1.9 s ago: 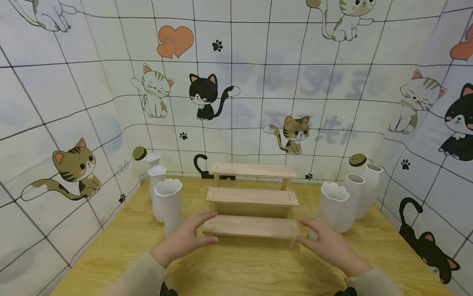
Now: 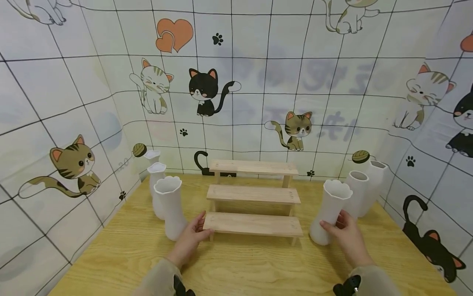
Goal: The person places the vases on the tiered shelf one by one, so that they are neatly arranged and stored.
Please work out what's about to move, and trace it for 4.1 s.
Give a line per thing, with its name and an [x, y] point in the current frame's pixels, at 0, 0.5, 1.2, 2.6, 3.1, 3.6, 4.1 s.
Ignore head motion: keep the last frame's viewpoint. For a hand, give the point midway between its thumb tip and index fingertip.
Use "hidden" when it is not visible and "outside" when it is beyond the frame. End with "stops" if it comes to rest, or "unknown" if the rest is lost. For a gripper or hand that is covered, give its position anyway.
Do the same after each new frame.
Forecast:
white vase with wide scalloped rim: [329, 212] [329, 211] [331, 210] [310, 196] [295, 195] [286, 194] [280, 194]
right hand: [331, 214] [331, 214] [333, 212] [310, 199] [296, 198] [287, 197] [281, 197]

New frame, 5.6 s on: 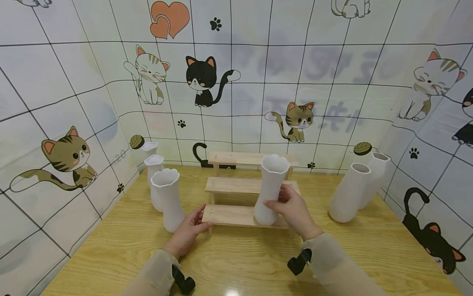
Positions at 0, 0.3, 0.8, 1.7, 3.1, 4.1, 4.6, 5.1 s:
left hand: [211, 213] [212, 213] [211, 213] [212, 213] [211, 213] [210, 219] [192, 217] [167, 206]
right hand: [271, 193] [270, 193] [268, 193] [270, 195] [300, 214] unknown

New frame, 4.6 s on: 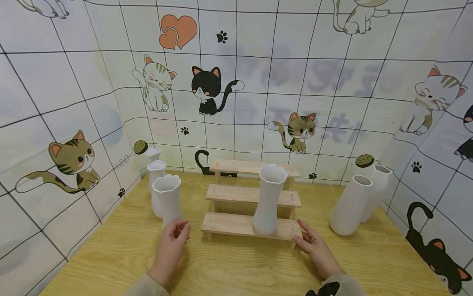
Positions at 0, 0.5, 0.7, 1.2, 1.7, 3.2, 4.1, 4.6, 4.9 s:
white vase with wide scalloped rim: [170, 206] [170, 206] [170, 206] [170, 206] [172, 205] [211, 196] [227, 199] [233, 197] [235, 196]
left hand: [193, 223] [168, 212] [172, 210] [178, 208] [178, 207] [218, 200] [234, 202] [239, 200] [241, 199]

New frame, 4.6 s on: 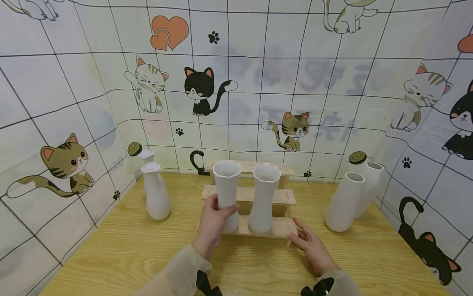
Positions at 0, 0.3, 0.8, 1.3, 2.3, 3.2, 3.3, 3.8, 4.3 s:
left hand: [235, 199] [236, 199] [240, 199] [241, 198] [243, 198] [243, 198] [242, 198] [226, 207] [171, 197]

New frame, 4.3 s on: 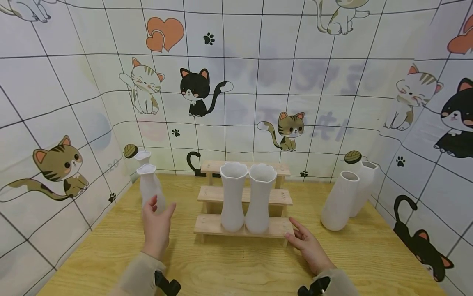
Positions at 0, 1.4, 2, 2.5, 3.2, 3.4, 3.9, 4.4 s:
white narrow-necked flared vase: [152, 192] [152, 192] [152, 192] [154, 192] [161, 191] [164, 187] [168, 179] [174, 173]
left hand: [167, 198] [156, 201] [156, 200] [157, 200] [165, 198] [168, 196] [172, 187] [179, 180]

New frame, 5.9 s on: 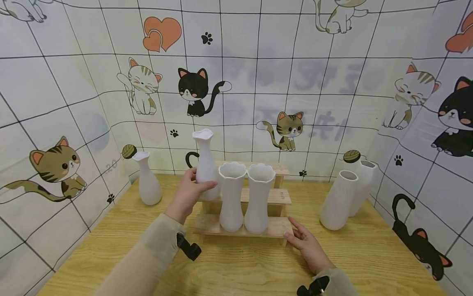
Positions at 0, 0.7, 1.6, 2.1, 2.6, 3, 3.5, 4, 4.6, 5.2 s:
white narrow-necked flared vase: [206, 166] [211, 166] [220, 163] stops
left hand: [212, 176] [216, 176] [224, 175] [226, 174] [226, 175] [224, 175] [209, 183] [193, 200] [202, 216] [204, 221]

